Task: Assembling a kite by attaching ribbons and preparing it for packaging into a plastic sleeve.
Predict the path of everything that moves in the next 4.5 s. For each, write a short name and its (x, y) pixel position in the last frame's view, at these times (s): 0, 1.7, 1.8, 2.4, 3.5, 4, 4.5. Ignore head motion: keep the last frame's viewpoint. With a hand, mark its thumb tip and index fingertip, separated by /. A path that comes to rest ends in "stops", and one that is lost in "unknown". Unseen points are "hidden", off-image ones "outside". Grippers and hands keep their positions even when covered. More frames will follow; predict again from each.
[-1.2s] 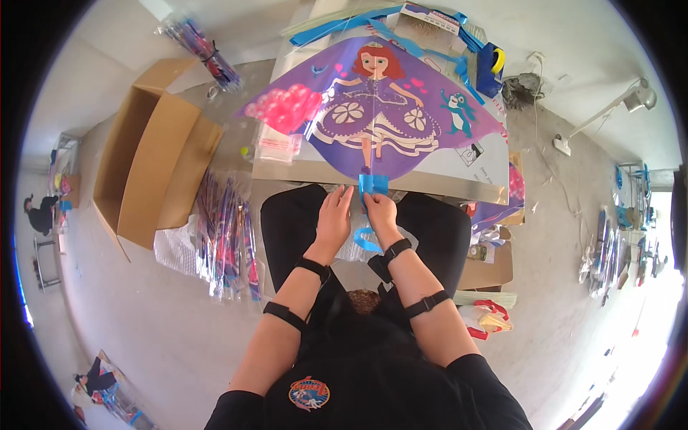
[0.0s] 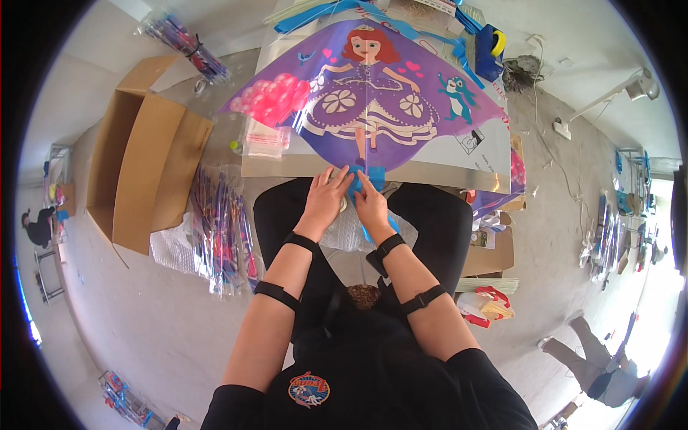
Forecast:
blue ribbon tail: (371, 181) (370, 179) (370, 179) (371, 180) (373, 208) stops
right hand: (356, 195)/(359, 172) (356, 195)/(357, 171) (356, 195)/(357, 171) (357, 196)/(359, 172) (499, 68)/(498, 70) (495, 67)/(495, 68) (488, 86)/(489, 89)

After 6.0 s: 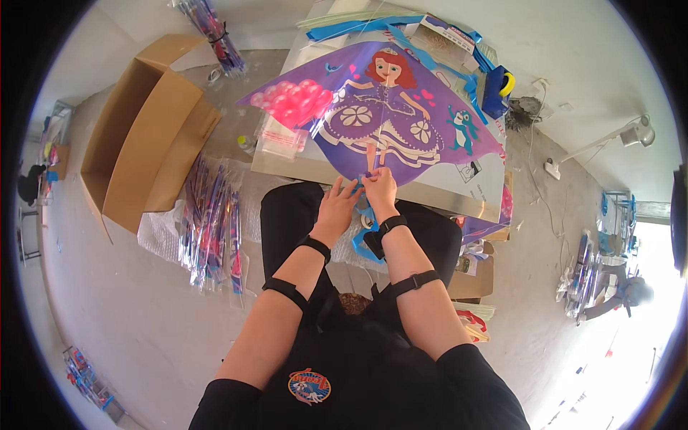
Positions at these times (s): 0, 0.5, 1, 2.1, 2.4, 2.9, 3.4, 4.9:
purple princess kite: (382, 114) (382, 114) (382, 114) (382, 114) (382, 114) (383, 110) (380, 130) (391, 175)
blue ribbon tail: (367, 223) (367, 223) (367, 223) (367, 223) (367, 223) (367, 223) (367, 233) (422, 291)
left hand: (347, 204)/(362, 189) (343, 207)/(362, 189) (344, 207)/(362, 189) (343, 201)/(357, 187) (341, 186)/(345, 171) (345, 199)/(342, 172) (338, 196)/(340, 177) (355, 133)/(354, 110)
right hand: (364, 178)/(374, 174) (365, 177)/(377, 171) (366, 182)/(372, 172) (360, 183)/(372, 178) (359, 184)/(372, 177) (364, 167)/(374, 145) (384, 162)/(381, 162) (391, 272)/(395, 262)

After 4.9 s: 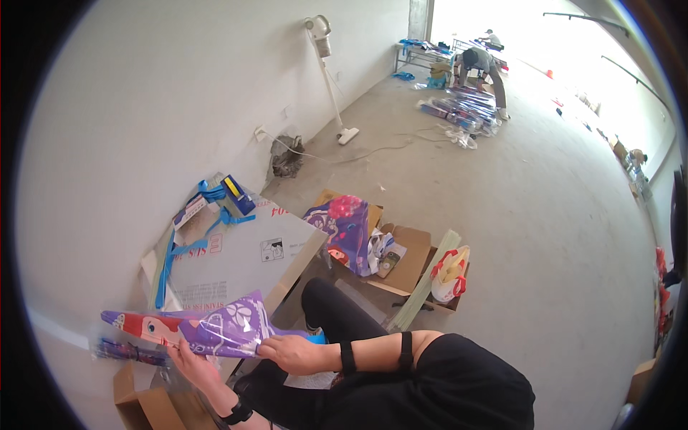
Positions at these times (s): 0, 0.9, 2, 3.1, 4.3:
purple princess kite: (220, 329) (220, 313) (233, 354) (247, 342) (250, 350)
blue ribbon tail: (316, 340) (285, 375) (239, 428) (242, 388) hidden
left hand: (176, 341)/(173, 333) (145, 385)/(123, 374) (134, 393)/(135, 398) (158, 378)/(145, 371) (224, 355)/(219, 351)
right hand: (273, 359)/(266, 354) (275, 287)/(273, 286) (293, 284)/(288, 286) (270, 310)/(269, 308) (260, 340)/(257, 332)

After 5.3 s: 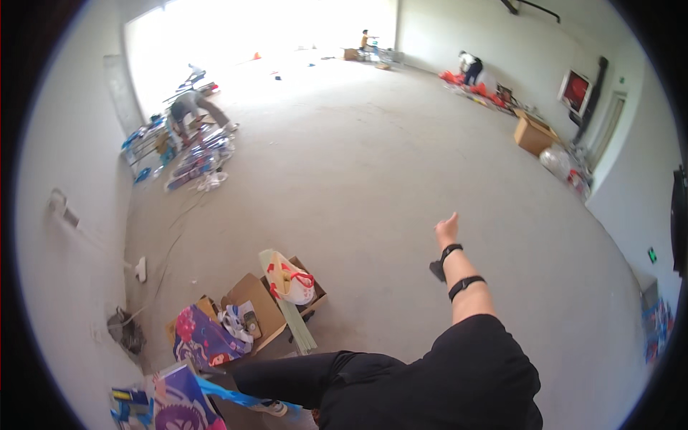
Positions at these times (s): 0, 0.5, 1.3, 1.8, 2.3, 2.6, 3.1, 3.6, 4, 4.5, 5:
purple princess kite: (183, 406) (179, 420) outside outside outside outside outside outside outside outside outside
blue ribbon tail: (231, 396) (214, 388) (189, 376) (187, 391) (174, 393) (167, 392) (168, 370) (233, 383) (210, 405) (181, 379) (168, 331)
right hand: (440, 222)/(453, 212) (544, 190)/(553, 188) (213, 350)/(214, 356) (187, 395)/(190, 407) (162, 380)/(155, 386) (151, 364)/(145, 370) (143, 243)/(138, 252) (236, 283)/(249, 277) (224, 359)/(231, 368) (176, 365)/(170, 384) (154, 290)/(146, 299)

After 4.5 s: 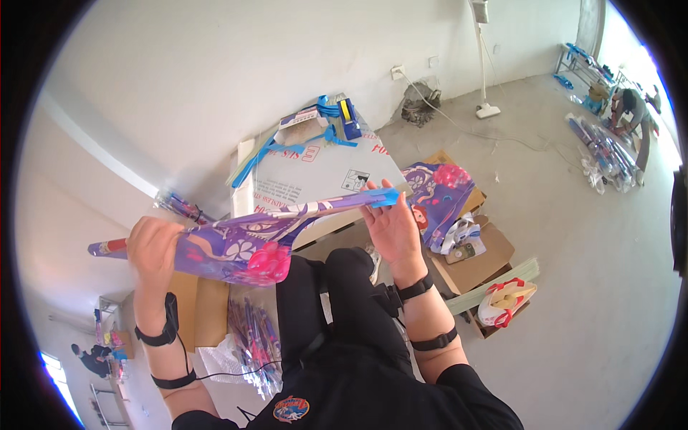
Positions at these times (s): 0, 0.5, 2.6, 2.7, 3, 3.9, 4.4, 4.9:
purple princess kite: (247, 239) (244, 245) (208, 189) (208, 189) (205, 192) (252, 166) (292, 160) (315, 192)
blue ribbon tail: (387, 198) (442, 183) (331, 199) (333, 199) (358, 138) (405, 108) (445, 123) (443, 170)
left hand: (173, 236)/(174, 229) (167, 236)/(166, 232) (152, 179)/(150, 177) (152, 180)/(150, 177) (151, 185)/(150, 182) (213, 150)/(211, 149) (270, 202)/(269, 197) (305, 233)/(305, 230)
right hand: (402, 193)/(378, 183) (486, 161)/(471, 150) (315, 207)/(296, 201) (317, 199)/(297, 192) (383, 129)/(360, 125) (481, 97)/(477, 96) (521, 121)/(514, 120) (488, 160)/(502, 164)

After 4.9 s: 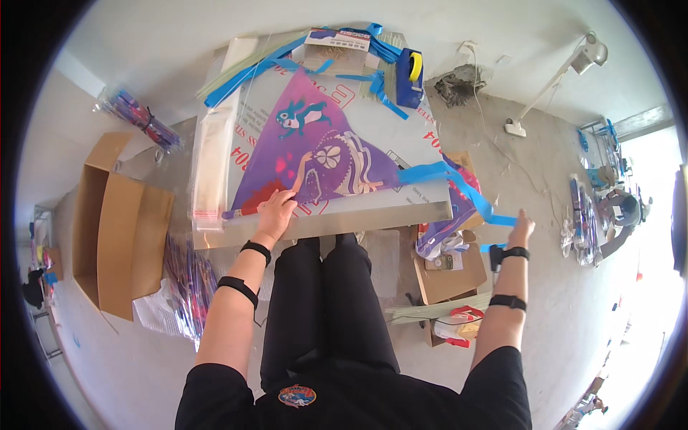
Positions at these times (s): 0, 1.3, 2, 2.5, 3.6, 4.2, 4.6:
purple princess kite: (317, 156) (318, 163) (315, 160) (319, 159) (320, 161) (306, 200) (292, 213)
blue ribbon tail: (462, 185) (425, 189) (426, 189) (427, 189) (429, 209) (405, 251) (382, 281)
left hand: (288, 208)/(289, 205) (287, 217)/(282, 198) (286, 221)/(283, 202) (294, 207)/(289, 187) (273, 198)/(282, 187) (239, 202)/(244, 201) (272, 159)/(273, 160)
right hand: (515, 208)/(520, 216) (361, 216)/(359, 193) (345, 201)/(348, 178) unknown

